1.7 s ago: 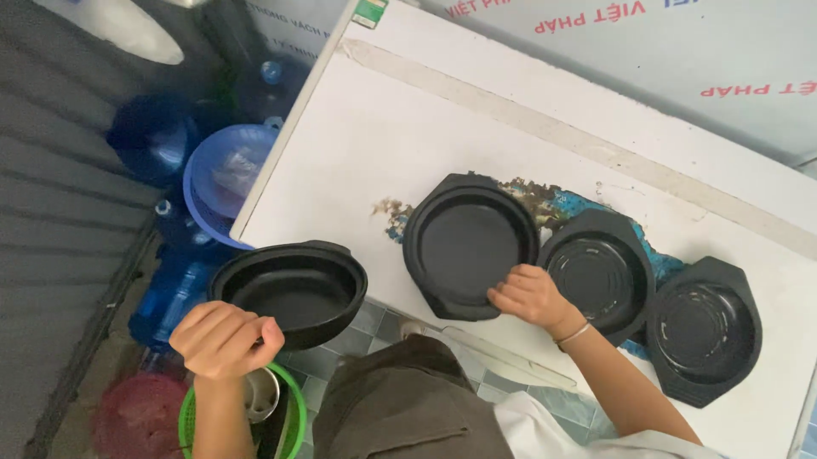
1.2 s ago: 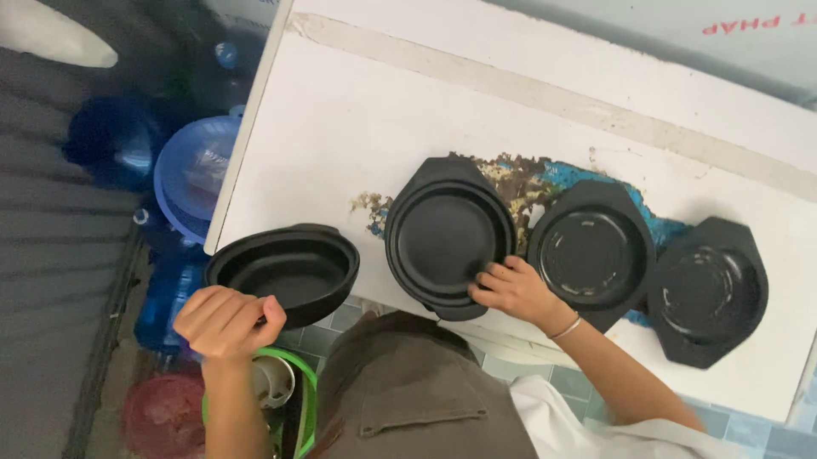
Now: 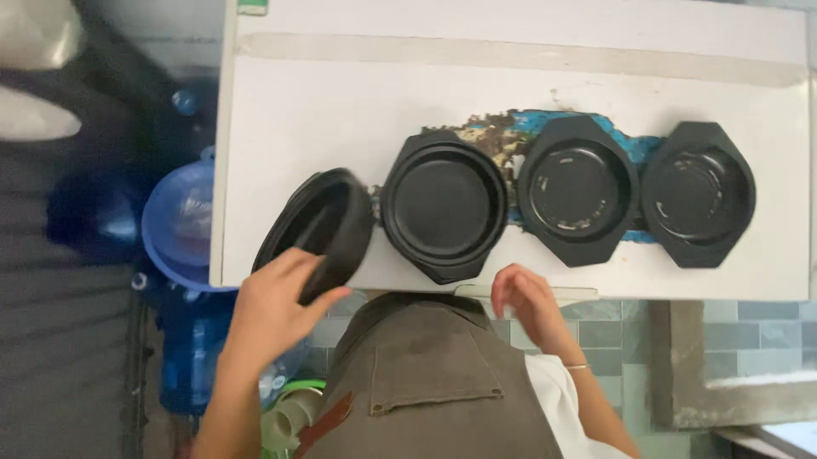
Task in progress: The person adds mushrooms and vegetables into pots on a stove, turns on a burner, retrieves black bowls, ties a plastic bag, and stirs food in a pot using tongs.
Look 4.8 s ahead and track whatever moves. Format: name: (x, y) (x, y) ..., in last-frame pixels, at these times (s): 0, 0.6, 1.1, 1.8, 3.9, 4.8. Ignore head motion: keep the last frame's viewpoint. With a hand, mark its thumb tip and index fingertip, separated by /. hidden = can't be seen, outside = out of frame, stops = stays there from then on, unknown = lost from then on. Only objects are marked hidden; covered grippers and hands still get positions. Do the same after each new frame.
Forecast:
black bowl with handles: (443, 204) (443, 204) (443, 204) (439, 201) hidden (422, 196)
black bowl with handles: (317, 236) (600, 170) (583, 186) (580, 191) hidden (597, 193)
left hand: (349, 293)/(330, 261) (603, 237)/(620, 226) (623, 262)/(647, 211) (466, 228)/(474, 185) unknown
right hand: (519, 278)/(501, 289) (526, 348)/(515, 350) (627, 248)/(629, 234) (620, 233)/(627, 222) (194, 377)/(182, 372) (600, 311)/(596, 260)

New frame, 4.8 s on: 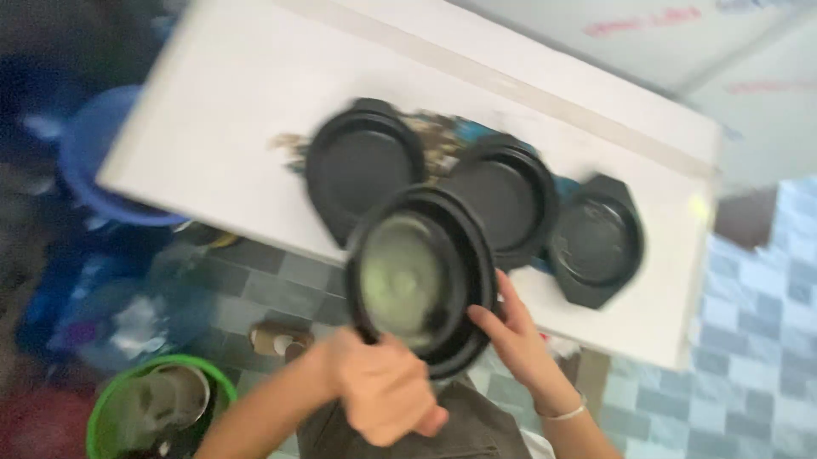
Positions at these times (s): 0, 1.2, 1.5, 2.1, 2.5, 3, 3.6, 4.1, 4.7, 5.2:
black bowl with handles: (500, 199) (505, 199) (503, 201) (488, 177) (495, 170) hidden hidden hidden hidden hidden
black bowl with handles: (420, 280) (593, 236) (595, 238) (599, 207) (602, 217) hidden hidden hidden hidden hidden
black hexagonal bowl tray: (495, 208) (491, 209) (492, 210) (483, 186) (489, 180) hidden hidden hidden hidden hidden
black hexagonal bowl tray: (596, 241) (580, 244) (583, 246) (591, 216) (596, 226) hidden hidden hidden hidden hidden
left hand: (437, 402)/(404, 376) (488, 258)/(432, 221) (485, 258)/(432, 219) (466, 227)/(425, 201) (347, 352)/(346, 333) outside outside outside outside outside
right hand: (475, 309)/(488, 265) (632, 258)/(642, 235) (637, 252)/(643, 226) (637, 217)/(636, 209) (617, 271)/(616, 255) outside outside outside outside outside

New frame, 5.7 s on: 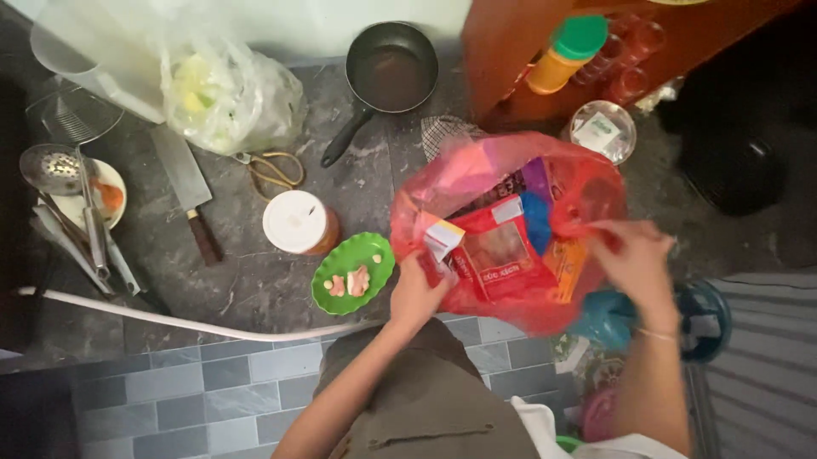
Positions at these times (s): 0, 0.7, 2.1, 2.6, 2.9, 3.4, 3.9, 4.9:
red plastic bag of food packets: (508, 229) (526, 233) (534, 232) (533, 228) (533, 227) (535, 224) (537, 226) (523, 221)
red food packet: (498, 255) (513, 252) (515, 254) (513, 249) (513, 249) (495, 256) (512, 245) (567, 230)
left hand: (453, 278)/(420, 248) (420, 280)/(421, 242) (460, 295)/(454, 260) (462, 292)/(456, 259) (454, 281)/(454, 253) (437, 247)/(445, 229) (443, 267)/(444, 229) (454, 277)/(408, 266)
right hand: (593, 245)/(598, 228) (642, 273)/(678, 235) (546, 251)/(541, 234) (542, 260)/(551, 243) (539, 267)/(540, 261) (550, 286)/(543, 276) (548, 279)/(552, 250) (709, 245)/(711, 223)

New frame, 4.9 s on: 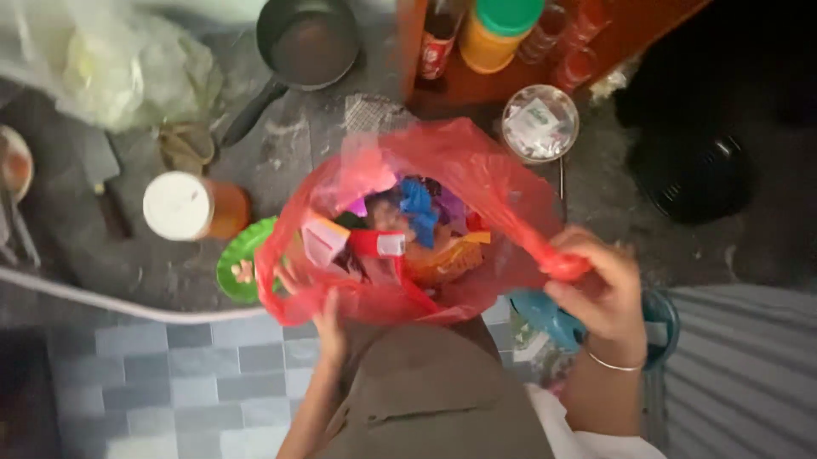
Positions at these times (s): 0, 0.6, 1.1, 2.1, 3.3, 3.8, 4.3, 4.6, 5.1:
red plastic bag of food packets: (415, 223) (413, 253) (381, 251) (389, 239) (398, 225) (398, 219) (402, 208) (394, 202) (397, 208)
left hand: (325, 281)/(281, 264) (380, 225)/(391, 182) (406, 231)/(392, 197) (379, 267)/(357, 261) (327, 194)/(323, 184) (360, 125)/(372, 138) (356, 118)/(357, 131) (402, 196)/(401, 180) (386, 194)/(397, 201)
right hand: (552, 283)/(561, 256) (445, 235)/(431, 224) (406, 228)/(412, 214) (391, 239)/(389, 222) (426, 270)/(430, 270) (434, 213)/(423, 229) (437, 260)/(445, 274) (411, 222)/(422, 214) (456, 181)/(444, 176)

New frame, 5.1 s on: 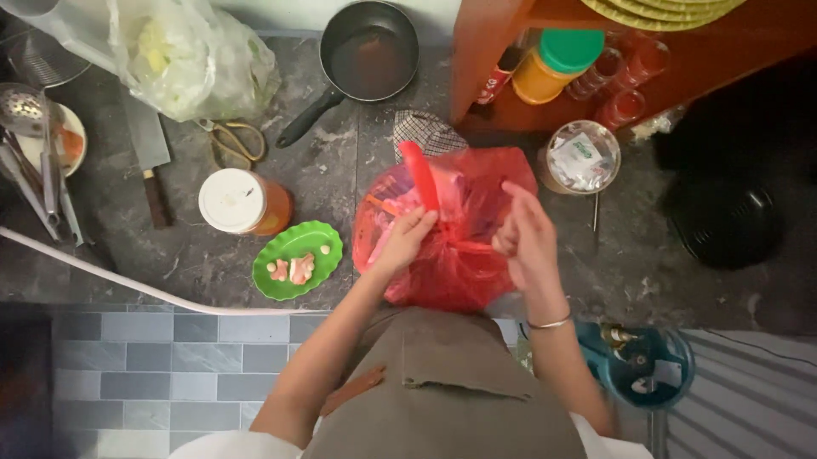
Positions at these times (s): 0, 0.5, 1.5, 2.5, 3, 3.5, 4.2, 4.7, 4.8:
left hand: (435, 214)/(443, 222) (433, 193)/(442, 202) (474, 237)/(475, 231) (460, 228)/(459, 225) (451, 233)/(449, 218) (455, 240)/(451, 218) (452, 246)/(448, 225) stops
right hand: (512, 210)/(499, 204) (514, 265)/(503, 267) (455, 176)/(452, 164) (507, 238)/(475, 236) (466, 231)/(470, 224) (456, 252)/(466, 236) (465, 239)/(468, 226) (463, 247)/(470, 235) (464, 246)/(469, 233)

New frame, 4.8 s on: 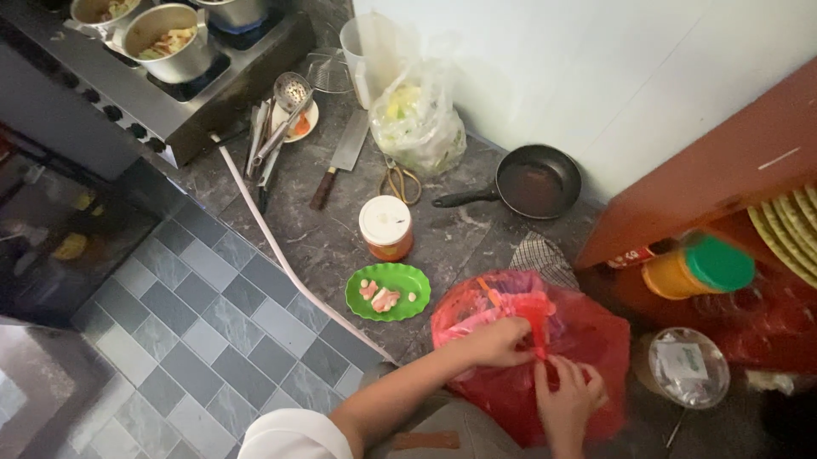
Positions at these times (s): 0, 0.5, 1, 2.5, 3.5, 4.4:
red plastic bag of food packets: (532, 353) (537, 349) (548, 348) (544, 346) (544, 348) (368, 292)
left hand: (534, 358)/(533, 343) (527, 350)/(529, 327) (529, 358)/(530, 340) (528, 367)/(524, 348) (514, 373)/(510, 351) (210, 360)/(215, 354)
right hand: (540, 366)/(551, 359) (535, 363)/(543, 357) (542, 371)/(543, 357) (534, 365)/(531, 360) (542, 320)/(556, 325) (243, 251)/(249, 243)

